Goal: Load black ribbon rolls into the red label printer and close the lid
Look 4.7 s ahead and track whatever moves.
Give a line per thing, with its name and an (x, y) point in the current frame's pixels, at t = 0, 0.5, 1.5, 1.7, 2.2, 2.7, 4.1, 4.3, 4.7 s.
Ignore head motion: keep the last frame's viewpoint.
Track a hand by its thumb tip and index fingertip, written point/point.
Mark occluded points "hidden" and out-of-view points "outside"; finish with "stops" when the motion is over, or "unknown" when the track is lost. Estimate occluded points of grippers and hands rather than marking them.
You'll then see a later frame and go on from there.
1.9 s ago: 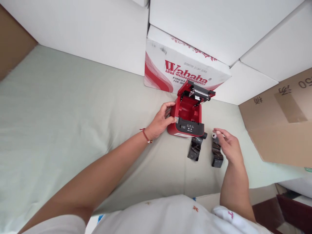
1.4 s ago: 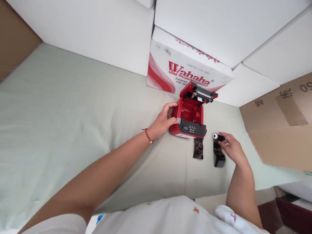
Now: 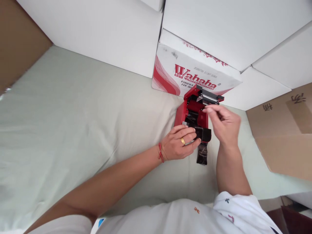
black ribbon roll: (192, 122) (194, 127) (194, 132) (195, 132) (194, 128) (195, 124) (216, 165) stops
black ribbon roll: (202, 153) (202, 153) (202, 153) (202, 153) (202, 153) (202, 153) (202, 153) (200, 155) (198, 134)
left hand: (191, 144)/(201, 145) (191, 143)/(200, 145) (183, 127)/(191, 116) (183, 124)/(183, 105) (182, 126)/(181, 103) (183, 126)/(182, 108) (182, 125)/(182, 108) (182, 125)/(182, 108) (184, 128)/(182, 109)
right hand: (207, 107)/(203, 106) (213, 115)/(205, 109) (202, 132)/(196, 126) (200, 142)/(193, 137) (204, 141)/(196, 139) (194, 118)/(190, 114) (206, 137)/(203, 131) (208, 145)/(207, 141) (204, 127)/(204, 120)

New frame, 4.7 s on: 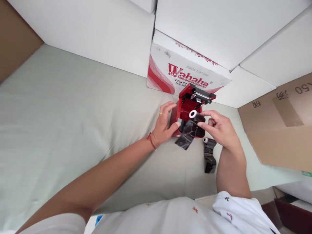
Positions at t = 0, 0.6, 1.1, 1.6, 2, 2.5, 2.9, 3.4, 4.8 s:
black ribbon roll: (191, 127) (188, 118) (187, 119) (189, 126) (190, 128) (190, 127) (189, 126) (190, 122) (195, 157)
left hand: (179, 124)/(177, 106) (186, 140)/(196, 136) (186, 139)/(198, 136) (187, 141)/(197, 139) (179, 124)/(187, 110) (179, 121)/(172, 98) (178, 122)/(175, 101) (178, 122)/(176, 107) (177, 121)/(176, 108)
right hand: (198, 123)/(198, 117) (192, 113)/(190, 107) (216, 96)/(212, 89) (199, 122)/(192, 116) (196, 125)/(191, 119) (193, 139)/(189, 130) (193, 138)/(188, 133) (193, 116)/(188, 114) (210, 139)/(207, 135)

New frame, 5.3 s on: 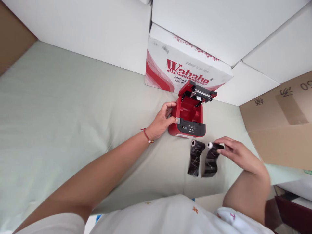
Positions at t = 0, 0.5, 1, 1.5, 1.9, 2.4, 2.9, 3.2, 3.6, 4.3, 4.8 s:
black ribbon roll: (212, 157) (193, 127) (188, 121) (188, 119) (188, 119) (191, 127) (191, 127) (191, 127) (190, 128) (189, 120) (194, 120)
left hand: (176, 120)/(175, 106) (177, 121)/(176, 106) (178, 119)/(176, 107) (185, 136)/(192, 135) (186, 138)/(194, 138) (184, 134)/(190, 119) (177, 118)/(186, 109) (177, 122)/(184, 112) (179, 119)/(172, 94) (179, 121)/(178, 101) (179, 121)/(178, 102)
right hand: (217, 148)/(213, 145) (196, 116)/(192, 110) (190, 112)/(186, 106) (189, 111)/(186, 111) (213, 90)/(211, 84) (201, 119)/(193, 116) (200, 120)/(192, 116) (201, 129)/(192, 128) (195, 139)/(188, 134) (191, 114)/(187, 111) (198, 121)/(198, 115)

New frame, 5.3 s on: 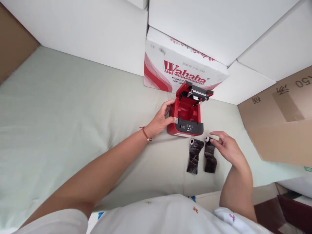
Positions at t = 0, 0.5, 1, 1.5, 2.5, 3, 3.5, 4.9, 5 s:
black ribbon roll: (210, 153) (201, 152) stops
black ribbon roll: (195, 155) (188, 157) (188, 120) (184, 118) (185, 118) (184, 119) (185, 122) (186, 119) (186, 119)
left hand: (176, 119)/(175, 102) (177, 119)/(176, 102) (177, 120)/(176, 102) (177, 119)/(176, 102) (184, 139)/(194, 136) (184, 137)/(193, 135) (184, 135)/(193, 134) (176, 120)/(174, 101) (176, 120)/(174, 102)
right hand: (210, 140)/(208, 136) (198, 149)/(192, 145) (195, 113)/(191, 106) (187, 110)/(185, 103) (210, 117)/(203, 109) (199, 106)/(193, 101) (191, 120)/(186, 118) (193, 112)/(188, 111) (192, 112)/(187, 111)

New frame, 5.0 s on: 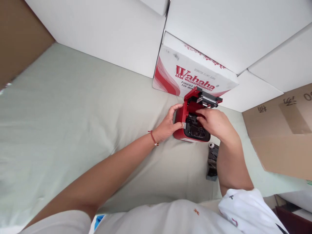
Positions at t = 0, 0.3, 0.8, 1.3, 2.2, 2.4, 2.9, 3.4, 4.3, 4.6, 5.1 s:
black ribbon roll: (213, 161) (213, 161) (213, 161) (215, 160) (209, 150) (218, 143) (197, 125) (193, 125) (193, 131) stops
black ribbon roll: (195, 125) (193, 124) (220, 143) (199, 156) stops
left hand: (184, 125)/(182, 106) (184, 125)/(183, 107) (184, 124)/(183, 107) (182, 124)/(183, 107) (182, 123)/(182, 108) (182, 121)/(182, 108) (194, 149)/(199, 136) (193, 140)/(198, 139) (183, 125)/(191, 110) (183, 123)/(192, 114) (183, 122)/(179, 97)
right hand: (199, 118)/(194, 116) (194, 121)/(191, 117) (224, 137)/(223, 133) (219, 149)/(217, 145) (211, 144)/(207, 139) (223, 142)/(220, 134) (196, 118)/(192, 110) (198, 111)/(194, 108) (201, 126)/(195, 122) (202, 128)/(194, 125) (196, 146)/(190, 138)

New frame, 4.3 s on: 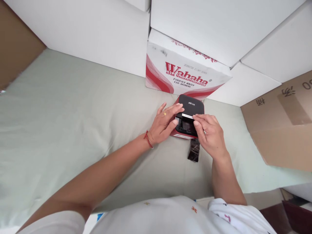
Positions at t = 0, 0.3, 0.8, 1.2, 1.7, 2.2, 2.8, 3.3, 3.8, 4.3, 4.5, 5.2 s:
black ribbon roll: (187, 127) (187, 127) (188, 129) (186, 122) (188, 121) (218, 150) (209, 160) stops
black ribbon roll: (194, 150) (194, 150) (194, 150) (194, 150) (194, 150) (194, 150) (198, 154) (192, 122) (187, 119) (186, 121) (189, 126) (187, 127)
left hand: (176, 121)/(184, 106) (176, 120)/(185, 110) (177, 118)/(172, 94) (177, 120)/(177, 102) (178, 121)/(177, 103) (177, 121)/(176, 103) (177, 121)/(176, 103) (177, 124)/(176, 106) (185, 137)/(193, 131) (187, 139)/(196, 138) (186, 140)/(198, 138) (178, 123)/(180, 111)
right hand: (195, 121)/(189, 118) (195, 124)/(189, 121) (190, 142)/(183, 134) (198, 119)/(192, 121) (187, 115)/(186, 112) (220, 139)/(220, 136) (203, 144)/(199, 141) (194, 116)/(192, 108) (188, 112)/(185, 107) (200, 98)/(197, 90) (196, 115)/(189, 112) (193, 131)/(186, 127)

